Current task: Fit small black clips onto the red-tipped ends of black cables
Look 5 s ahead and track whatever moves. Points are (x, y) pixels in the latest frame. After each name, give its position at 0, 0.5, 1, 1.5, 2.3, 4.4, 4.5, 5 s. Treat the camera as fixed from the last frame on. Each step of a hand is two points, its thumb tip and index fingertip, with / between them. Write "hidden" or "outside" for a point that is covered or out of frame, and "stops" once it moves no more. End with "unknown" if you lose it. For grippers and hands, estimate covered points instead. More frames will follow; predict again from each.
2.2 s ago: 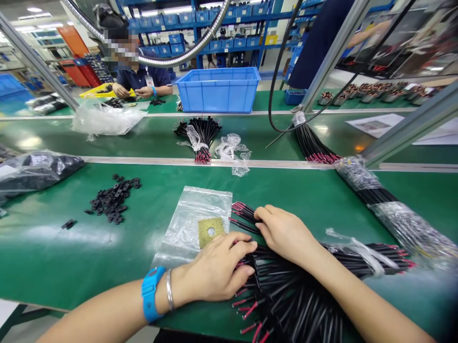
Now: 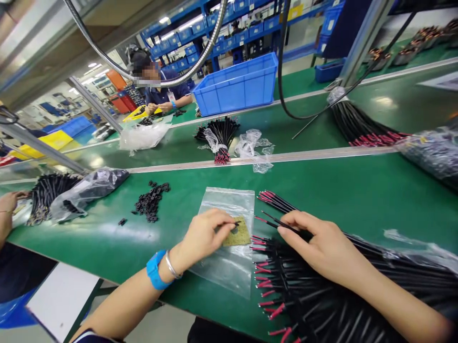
small black clip: (237, 224) (249, 221) (252, 220) (261, 229) hidden hidden hidden hidden
left hand: (232, 226)/(234, 224) (247, 216)/(241, 221) (253, 223)/(242, 224) (271, 240)/(257, 225) (278, 237)/(268, 226) (165, 193)/(167, 190) (164, 191)/(166, 192) (233, 232)/(236, 224)
right hand: (281, 228)/(283, 229) (281, 229)/(283, 234) (283, 229)/(285, 235) (286, 235)/(286, 238) (286, 228)/(290, 237) unknown

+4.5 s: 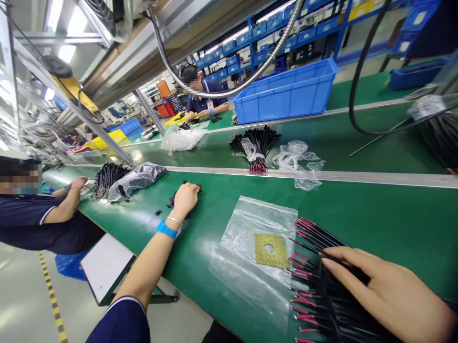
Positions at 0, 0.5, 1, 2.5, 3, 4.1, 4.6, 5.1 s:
small black clip: hidden (272, 244) hidden (331, 256) (329, 257) hidden hidden hidden
red-tipped black cable: (335, 259) (339, 254) (344, 256) (352, 265) (352, 265) hidden hidden hidden
small bunch of red-tipped black cables: (320, 235) (320, 235) (320, 235) (320, 235) (320, 235) (334, 225) (335, 218) (358, 204)
crumpled clear plastic strip: (303, 166) (303, 166) (303, 166) (303, 166) (303, 166) (303, 166) (301, 164) (295, 173)
left hand: (198, 190)/(200, 191) (270, 246)/(274, 238) (279, 257)/(290, 245) (343, 275)/(333, 256) (317, 255)/(325, 242) (342, 266)/(330, 268) (300, 170)/(301, 171) (305, 179)/(304, 182)
right hand: (327, 261)/(322, 253) (337, 257)/(329, 245) (342, 254)/(333, 246) (345, 259)/(342, 268) (340, 260)/(340, 269) (351, 241)/(359, 237) (353, 234)/(364, 233) (375, 227)/(381, 222)

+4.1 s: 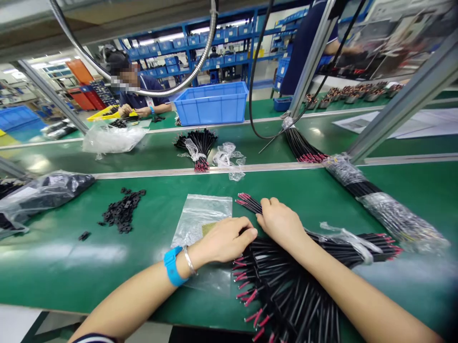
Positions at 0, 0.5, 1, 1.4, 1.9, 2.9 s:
small bunch of red-tipped black cables: (253, 205) (254, 200) (265, 188) (263, 198) (283, 183) (252, 203)
crumpled clear plastic strip: (233, 162) (232, 162) (229, 170) (241, 186) (254, 184) (246, 180)
left hand: (256, 232)/(251, 236) (230, 168)/(231, 168) (233, 174)/(233, 177) (252, 208)/(249, 208) (254, 206)/(251, 206) (247, 189)/(246, 189)
right hand: (262, 213)/(265, 209) (263, 208)/(267, 206) (271, 200)/(274, 197) (264, 208)/(264, 202) (283, 192)/(287, 192) (261, 212)/(251, 200)

